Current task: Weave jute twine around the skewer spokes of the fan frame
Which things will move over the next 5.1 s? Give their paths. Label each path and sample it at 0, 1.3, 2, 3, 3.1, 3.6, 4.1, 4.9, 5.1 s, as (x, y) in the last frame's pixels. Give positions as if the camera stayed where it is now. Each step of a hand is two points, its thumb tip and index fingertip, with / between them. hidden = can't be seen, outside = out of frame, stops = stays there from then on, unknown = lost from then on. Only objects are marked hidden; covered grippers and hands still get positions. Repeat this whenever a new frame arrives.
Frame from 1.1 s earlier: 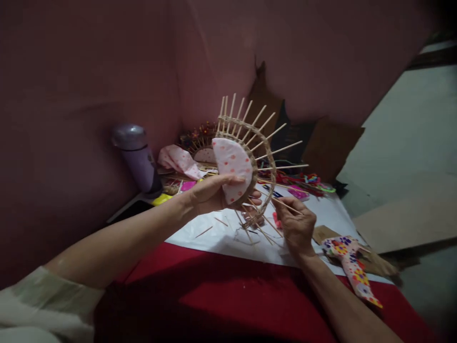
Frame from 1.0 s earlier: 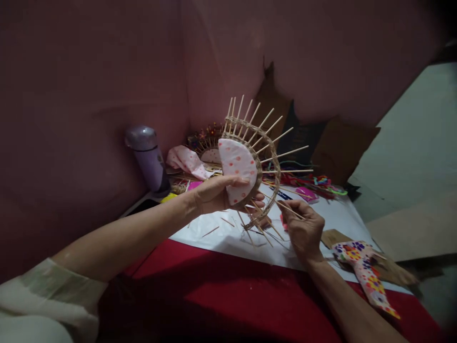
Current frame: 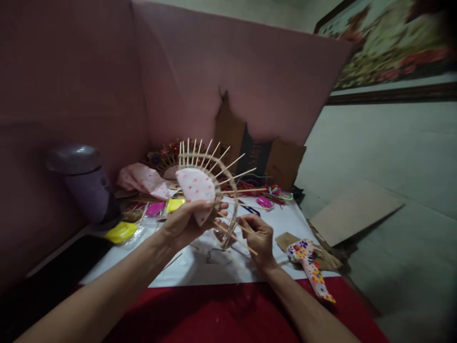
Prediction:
skewer fan frame with pink dotted fabric centre: (211, 193) (212, 211) (211, 212) (210, 212) (209, 212) (210, 212) (213, 213) (220, 219) (219, 219)
left hand: (214, 204)/(222, 201) (219, 231)/(229, 234) (216, 229)/(228, 236) (214, 226)/(227, 228) (214, 226)/(228, 228) (215, 226)/(230, 230) (218, 231)/(228, 238) (223, 238)/(235, 241) (221, 237)/(232, 244)
right hand: (239, 219)/(239, 224) (240, 221)/(237, 225) (239, 221)/(236, 224) (241, 219)/(239, 221) (241, 218)/(239, 221) (246, 216)/(245, 220) (253, 215)/(252, 217) (251, 216)/(252, 218) (251, 216)/(253, 221)

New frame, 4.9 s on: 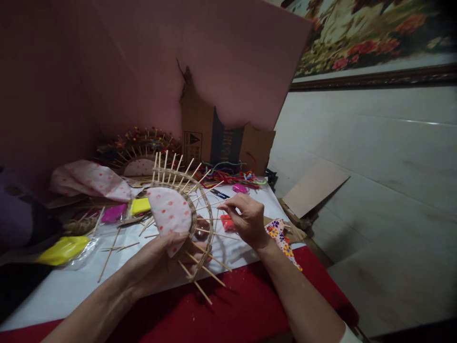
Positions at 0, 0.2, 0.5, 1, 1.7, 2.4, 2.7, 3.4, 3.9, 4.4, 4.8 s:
skewer fan frame with pink dotted fabric centre: (186, 217) (186, 218) (188, 217) (180, 217) (183, 218) (186, 221) (185, 222) (184, 224) (175, 221) stops
jute twine strand: (217, 217) (217, 217) (214, 215) (211, 218) (210, 221) (216, 214) (219, 213) (213, 217) (207, 220) stops
right hand: (222, 208)/(223, 210) (222, 208)/(224, 214) (220, 212)/(220, 217) (216, 221)/(214, 219) (218, 221)/(210, 220) (222, 211)/(219, 208) (227, 208)/(226, 206) (211, 218)/(211, 221) (206, 223)/(205, 226) (206, 226)/(204, 229) (203, 227)/(199, 232)

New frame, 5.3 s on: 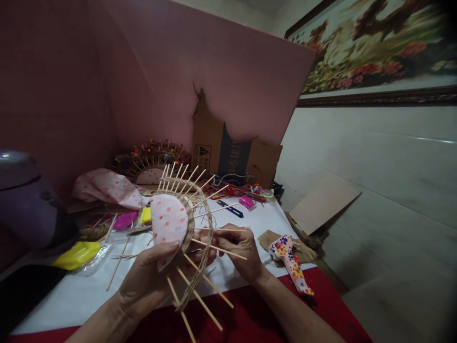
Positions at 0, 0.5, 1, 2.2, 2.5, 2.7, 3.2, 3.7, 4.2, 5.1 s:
skewer fan frame with pink dotted fabric centre: (186, 233) (186, 232) (189, 236) (195, 248) (193, 247) (195, 249) (199, 251) (196, 249) (200, 256) (201, 257)
jute twine strand: (214, 234) (215, 231) (226, 225) (231, 226) (230, 227) (227, 224) (235, 222) (234, 224) (235, 230) (237, 221)
left hand: (181, 247)/(197, 236) (177, 237)/(194, 234) (182, 238)/(195, 237) (185, 248)/(202, 260) (183, 249)/(201, 261) (183, 251)/(202, 266) (189, 259)/(204, 273) (187, 254)/(200, 265) (191, 262)/(203, 279) (183, 265)/(193, 291)
right hand: (214, 239)/(209, 239) (215, 236)/(212, 238) (235, 219)/(234, 222) (238, 218)/(238, 219) (234, 220)/(236, 222) (226, 225)/(227, 228) (238, 215)/(241, 216) (241, 212)/(248, 217) (236, 218)/(241, 223) (232, 217)/(234, 223)

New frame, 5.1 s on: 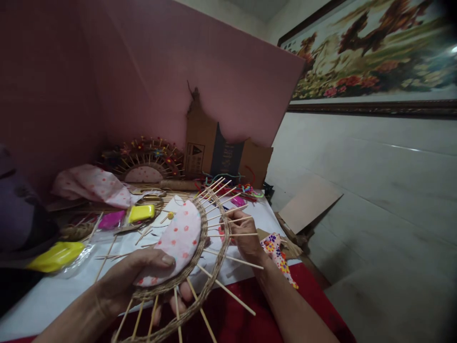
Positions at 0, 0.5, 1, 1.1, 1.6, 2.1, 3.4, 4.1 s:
skewer fan frame with pink dotted fabric centre: (191, 255) (185, 248) (187, 249) (187, 247) (187, 244) (189, 245) (195, 231) (193, 231)
jute twine strand: (228, 219) (222, 221) (222, 226) (221, 225) (216, 223) (214, 232) hidden hidden
left hand: (173, 264)/(183, 288) (175, 252)/(191, 261) (178, 253)/(191, 265) (178, 252)/(190, 264) (181, 247)/(197, 251) (183, 248)/(197, 253) (194, 259)/(203, 253) (194, 259)/(202, 254)
right hand: (224, 216)/(225, 221) (224, 223)/(219, 228) (223, 224)/(222, 237) (224, 223)/(220, 233) (222, 231)/(214, 223) (215, 226)/(220, 244) (213, 226)/(214, 244) (210, 227)/(213, 244)

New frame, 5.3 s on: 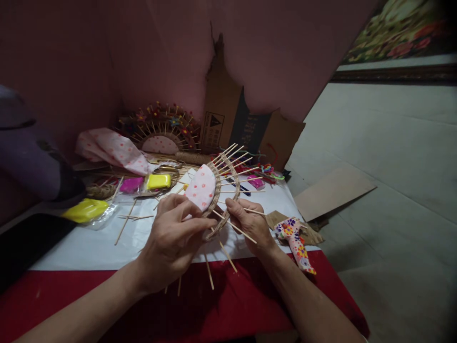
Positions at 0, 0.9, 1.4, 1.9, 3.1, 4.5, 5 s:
skewer fan frame with pink dotted fabric centre: (208, 204) (208, 207) (203, 230) (193, 264) (190, 266) (186, 286) (189, 293)
jute twine strand: hidden hidden hidden hidden (220, 213) (232, 221) (222, 218)
left hand: (204, 230)/(219, 226) (169, 187)/(163, 175) (193, 203)/(197, 206) (182, 203)/(182, 203) (189, 219)/(196, 208) (201, 243)/(220, 219) (207, 247)/(221, 222)
right hand: (228, 200)/(229, 218) (235, 197)/(236, 215) (229, 209)/(225, 223) (218, 230)/(219, 244) (225, 209)/(224, 214) (235, 199)/(238, 203) (219, 212)/(219, 218)

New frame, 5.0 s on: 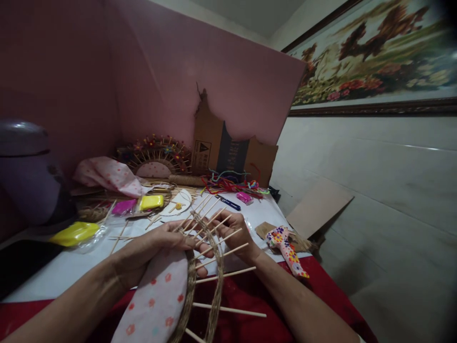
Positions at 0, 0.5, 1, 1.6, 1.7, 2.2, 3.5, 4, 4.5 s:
skewer fan frame with pink dotted fabric centre: (184, 291) (187, 293) (184, 294) (185, 297) (185, 297) (184, 297) (190, 302) (196, 304) (196, 304)
jute twine strand: (214, 226) (214, 226) (221, 226) (224, 233) (224, 233) (224, 229) (213, 231) (213, 230) (214, 225)
left hand: (200, 244)/(212, 225) (204, 250)/(216, 243) (204, 250)/(216, 240) (201, 257)/(214, 249) (201, 260)/(213, 252) (201, 257)/(216, 241) (207, 258)/(221, 249) (208, 265)/(226, 241) (207, 268)/(223, 237)
right hand: (210, 220)/(211, 226) (208, 221)/(209, 228) (223, 204)/(225, 213) (222, 210)/(227, 215) (222, 210)/(227, 215) (223, 208)/(224, 214) (209, 221)/(207, 226) (208, 226)/(210, 228) (213, 216)/(215, 224)

